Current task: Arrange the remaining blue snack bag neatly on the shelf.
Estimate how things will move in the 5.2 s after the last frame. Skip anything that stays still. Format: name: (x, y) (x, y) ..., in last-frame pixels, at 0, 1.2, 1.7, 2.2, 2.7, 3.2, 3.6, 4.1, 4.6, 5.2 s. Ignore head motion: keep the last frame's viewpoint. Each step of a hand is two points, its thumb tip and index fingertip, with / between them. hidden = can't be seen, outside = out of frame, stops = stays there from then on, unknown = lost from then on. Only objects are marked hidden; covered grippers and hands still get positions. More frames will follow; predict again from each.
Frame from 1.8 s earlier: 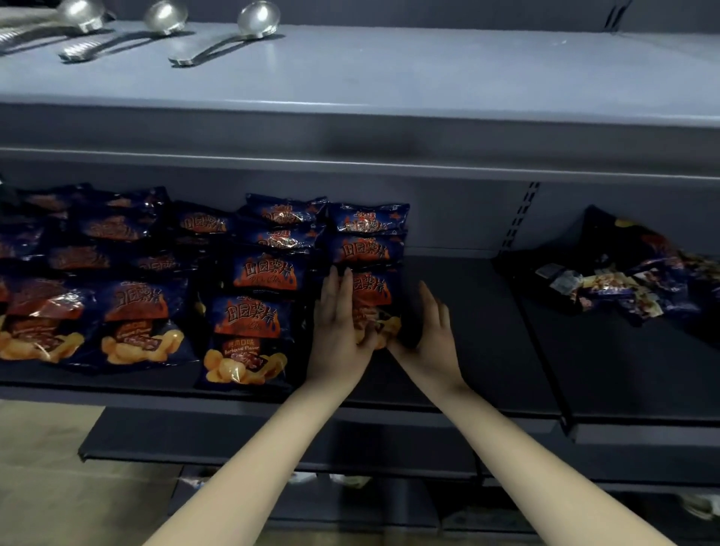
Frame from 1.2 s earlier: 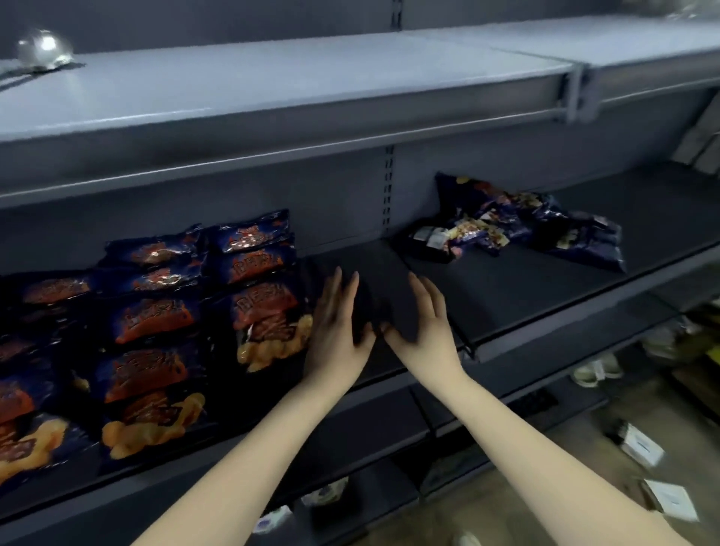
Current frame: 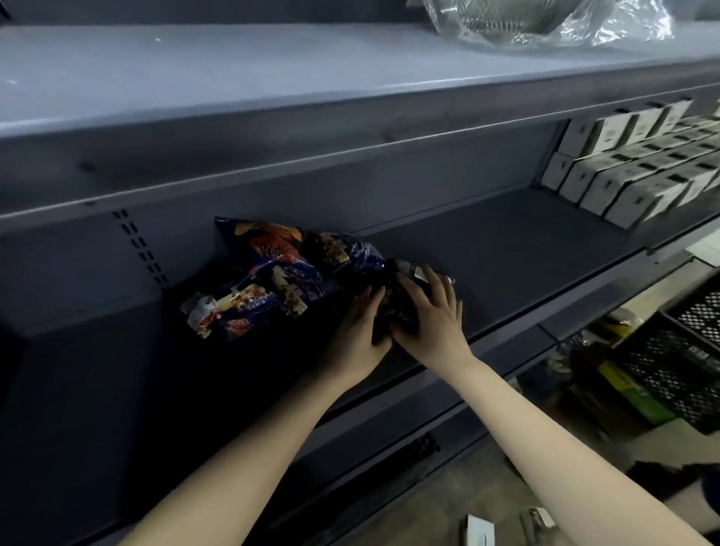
blue snack bag: (409, 293) (410, 251) (212, 323) outside outside outside outside outside outside outside
left hand: (391, 331)/(381, 282) (365, 275)/(342, 249) (192, 332)/(192, 304) outside outside outside outside outside outside outside
right hand: (394, 323)/(400, 271) (436, 256)/(420, 249) (266, 286)/(248, 291) outside/(12, 360) outside outside outside outside outside outside/(10, 366)

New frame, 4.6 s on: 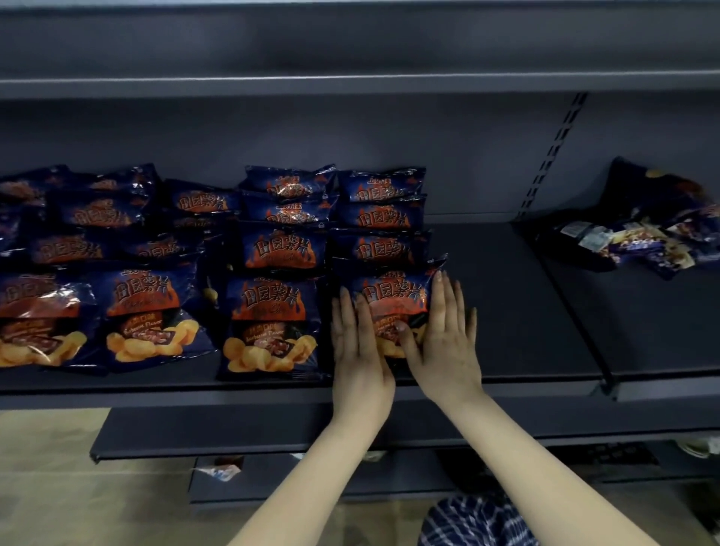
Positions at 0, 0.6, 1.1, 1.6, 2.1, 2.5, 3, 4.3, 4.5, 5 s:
blue snack bag: (389, 311) (373, 321) stops
blue snack bag: (652, 194) (652, 194) (652, 194) (652, 194) (651, 200) (674, 192) outside (562, 284) (541, 279) (528, 232)
left hand: (370, 345)/(359, 291) (541, 281)/(539, 234) (690, 301)/outside (689, 265)/(705, 210) (644, 236)/(655, 198) (665, 218)/(688, 177) outside (554, 282)/(526, 245) (531, 276)/(505, 249) (528, 250)/(500, 237)
right hand: (399, 322)/(438, 272) (537, 276)/(556, 231) (715, 255)/outside (697, 244)/outside (657, 235)/(678, 183) (686, 220)/(710, 168) outside (587, 308)/(550, 265) (557, 295)/(546, 265) (537, 258)/(525, 232)

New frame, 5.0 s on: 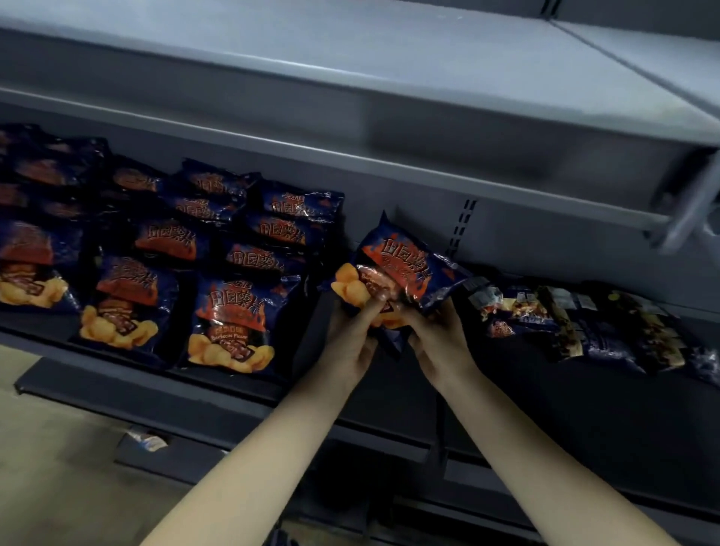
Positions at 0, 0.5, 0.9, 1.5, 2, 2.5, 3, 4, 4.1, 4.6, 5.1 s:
blue snack bag: (394, 277) (385, 239) (376, 235) (381, 226) stops
blue snack bag: (509, 310) (509, 310) (509, 310) (494, 309) (496, 311) (512, 315) (461, 353) (449, 356) (441, 345) (407, 335) (377, 276)
left hand: (389, 295)/(381, 276) (382, 344)/(371, 308) (376, 348)/(370, 311) (379, 351)/(371, 310) (380, 353)/(369, 312) (387, 353)/(377, 315) (425, 332)/(422, 308) (427, 356)/(417, 291) (414, 346)/(414, 296) (391, 345)/(379, 301) (373, 347)/(347, 297)
right hand: (387, 303)/(406, 277) (389, 258)/(406, 241) (391, 259)/(416, 242) (454, 317)/(469, 279) (458, 332)/(474, 287) (510, 323)/(531, 275) (505, 357)/(471, 324) (472, 339)/(467, 290) (483, 328)/(482, 283) (411, 355)/(410, 323) (385, 283)/(399, 267)

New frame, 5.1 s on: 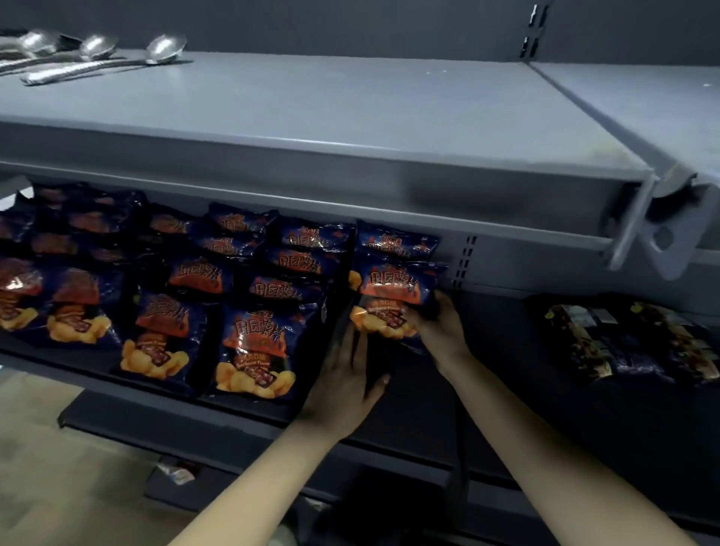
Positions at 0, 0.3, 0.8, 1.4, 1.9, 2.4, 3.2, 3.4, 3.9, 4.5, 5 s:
blue snack bag: (390, 299) (379, 295) (375, 295) (382, 278) stops
blue snack bag: (596, 341) (596, 341) (596, 341) (596, 341) (617, 342) (543, 368) (399, 332) (396, 353) (369, 327) (373, 321) (370, 320)
left hand: (390, 369)/(362, 321) (384, 371)/(372, 338) (384, 375)/(374, 336) (580, 387)/(569, 345) (592, 368)/(618, 339) (533, 311)/(536, 290) (395, 323)/(386, 306) (391, 342)/(385, 316) (380, 359)/(336, 307) (379, 355)/(352, 308) (383, 377)/(373, 320)
right hand: (399, 307)/(412, 290) (389, 304)/(402, 286) (396, 304)/(422, 285) (598, 373)/(620, 333) (648, 421)/(666, 371) (574, 382)/(571, 349) (438, 345)/(436, 329) (405, 375)/(410, 337) (379, 344)/(419, 300) (388, 356)/(422, 312) (384, 352)/(413, 307)

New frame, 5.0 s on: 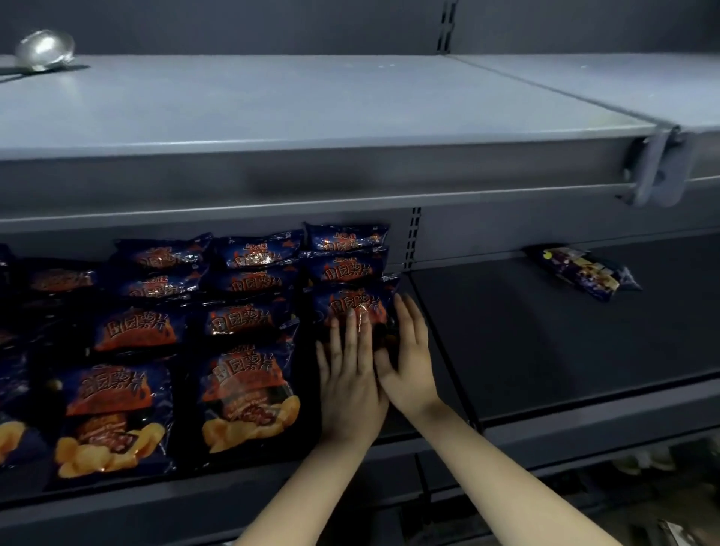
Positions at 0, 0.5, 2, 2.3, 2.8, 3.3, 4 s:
blue snack bag: (585, 271) (585, 271) (581, 268) (582, 269) (450, 356) (355, 382) (371, 356)
left hand: (384, 368)/(360, 317) (532, 354)/(530, 294) (606, 346)/(589, 307) (530, 328)/(508, 298) (454, 345)/(434, 329) (350, 386)/(332, 369) (376, 409)/(331, 357)
right hand: (380, 345)/(394, 293) (564, 299)/(568, 267) (593, 293)/(593, 258) (612, 260)/(603, 245) (474, 301)/(480, 312) (367, 403)/(358, 351) (367, 375)/(414, 326)

